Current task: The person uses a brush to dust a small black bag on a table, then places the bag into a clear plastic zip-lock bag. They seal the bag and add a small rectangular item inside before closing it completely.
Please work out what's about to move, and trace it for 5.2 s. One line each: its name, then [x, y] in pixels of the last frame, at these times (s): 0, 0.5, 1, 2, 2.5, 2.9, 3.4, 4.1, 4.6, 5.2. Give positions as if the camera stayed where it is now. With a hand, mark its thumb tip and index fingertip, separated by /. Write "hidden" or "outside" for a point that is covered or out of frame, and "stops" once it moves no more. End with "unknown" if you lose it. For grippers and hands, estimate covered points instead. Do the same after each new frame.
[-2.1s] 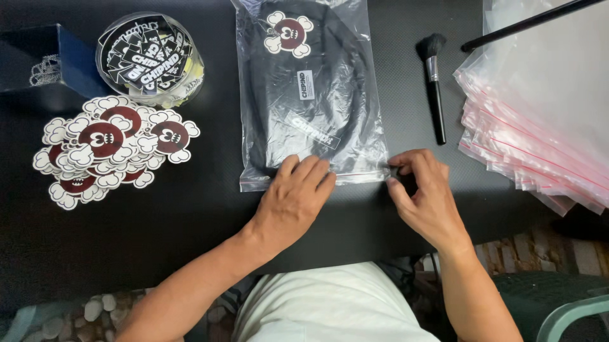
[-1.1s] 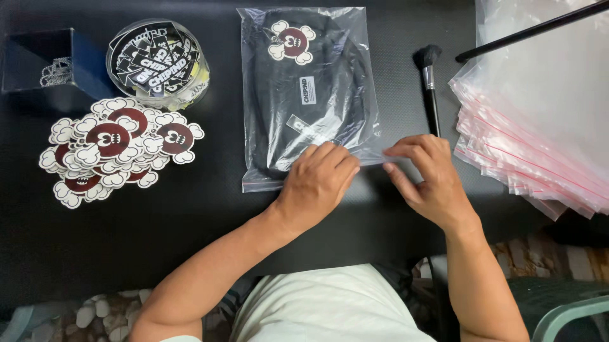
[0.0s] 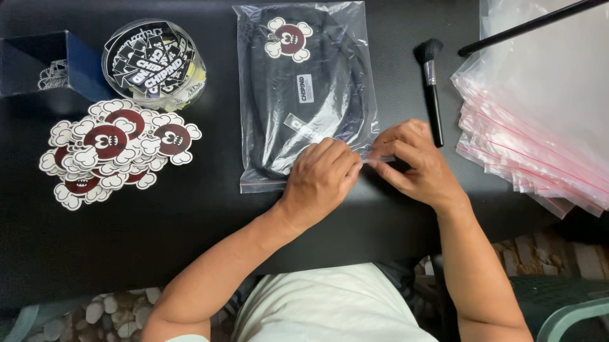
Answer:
left hand: [358, 162]/[354, 165] [358, 162]/[354, 166] [350, 166]/[346, 166] [343, 175]/[342, 177] [342, 176]/[341, 179] [340, 174]/[339, 177] [341, 175]/[338, 179] [358, 171]/[355, 181] stops
right hand: [369, 162]/[372, 159] [366, 165]/[372, 153] [373, 160]/[376, 157] [369, 171]/[371, 171] [368, 171]/[369, 173] [377, 167]/[376, 166] [376, 169]/[375, 172] stops

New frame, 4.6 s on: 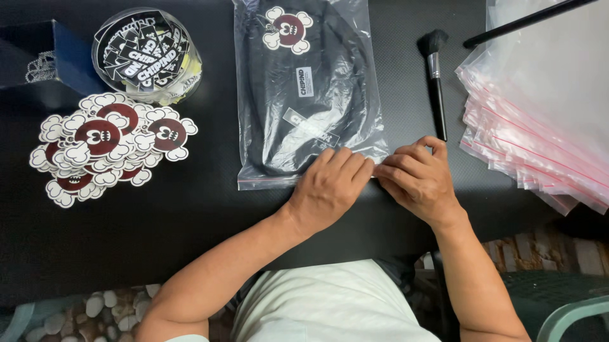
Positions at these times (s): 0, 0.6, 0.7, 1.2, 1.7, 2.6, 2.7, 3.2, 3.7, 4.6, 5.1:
left hand: [361, 164]/[359, 175] [361, 167]/[356, 177] [358, 168]/[353, 178] [355, 169]/[350, 176] [353, 169]/[348, 178] [348, 169]/[348, 175] [348, 169]/[347, 175] [342, 170]/[342, 175] [340, 169]/[336, 176] [335, 170]/[333, 174] [334, 171]/[332, 173]
right hand: [378, 168]/[376, 170] [376, 167]/[376, 168] [375, 167]/[375, 168] [369, 169]/[372, 166] [371, 167]/[372, 165] [361, 168]/[366, 167] [362, 167]/[365, 168] [362, 166]/[362, 164] [361, 163]/[361, 160] [349, 166]/[351, 168] [345, 167]/[347, 168]

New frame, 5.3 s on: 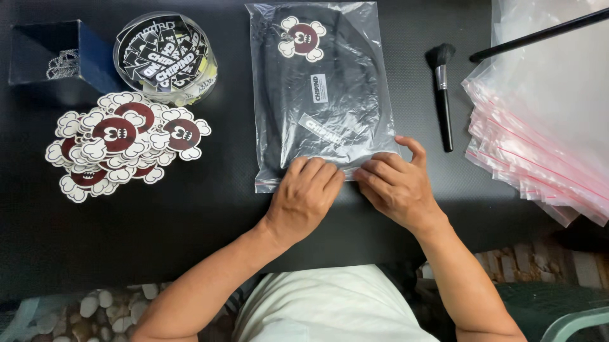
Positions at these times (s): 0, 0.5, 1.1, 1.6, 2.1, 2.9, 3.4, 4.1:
left hand: [340, 177]/[338, 178] [338, 176]/[337, 178] [335, 177]/[333, 178] [332, 176]/[328, 179] [327, 178]/[323, 183] [322, 179]/[318, 182] [317, 177]/[312, 183] [310, 179]/[309, 182]
right hand: [356, 173]/[358, 173] [350, 174]/[351, 175] [346, 174]/[346, 173] [342, 175]/[344, 175] [339, 174]/[340, 172] [329, 176]/[332, 175] [326, 175]/[329, 172] [325, 175]/[325, 173]

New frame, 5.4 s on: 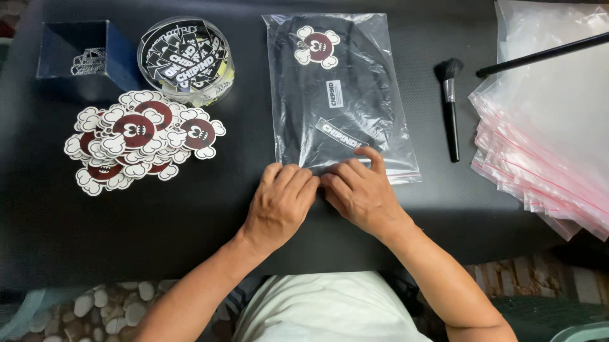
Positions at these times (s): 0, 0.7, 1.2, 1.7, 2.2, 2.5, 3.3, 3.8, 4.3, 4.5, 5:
left hand: [317, 181]/[315, 183] [309, 182]/[310, 182] [305, 182]/[306, 184] [299, 182]/[302, 184] [298, 184]/[298, 185] [298, 184]/[298, 186] [292, 184]/[291, 186] [291, 186]/[293, 186] [294, 187]/[294, 186] [288, 185]/[289, 185] [291, 195]/[296, 187]
right hand: [325, 181]/[327, 179] [321, 183]/[324, 181] [315, 184]/[317, 180] [313, 189]/[314, 182] [312, 185]/[315, 182] [310, 187]/[315, 184] [305, 188]/[309, 184] [300, 188]/[302, 185] [302, 187]/[301, 183] [313, 191]/[313, 177] [437, 133]/[453, 114]

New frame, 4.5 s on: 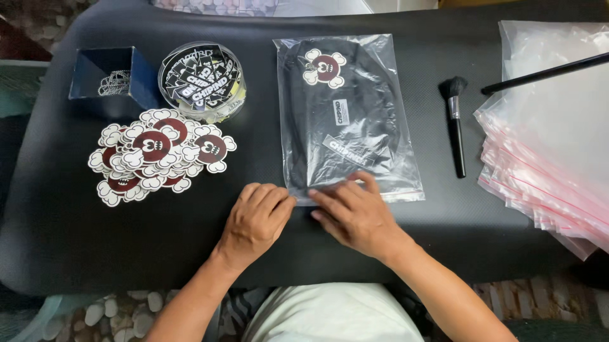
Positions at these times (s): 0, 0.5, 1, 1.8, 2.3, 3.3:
black makeup brush: [456, 123] [458, 125] [450, 98] [398, 61] [383, 66] [381, 93]
right hand: [317, 205]/[317, 191] [442, 148]/[457, 130] [453, 123]/[455, 104] [397, 85]/[390, 74] [397, 91]/[391, 74] [411, 103]/[401, 103]

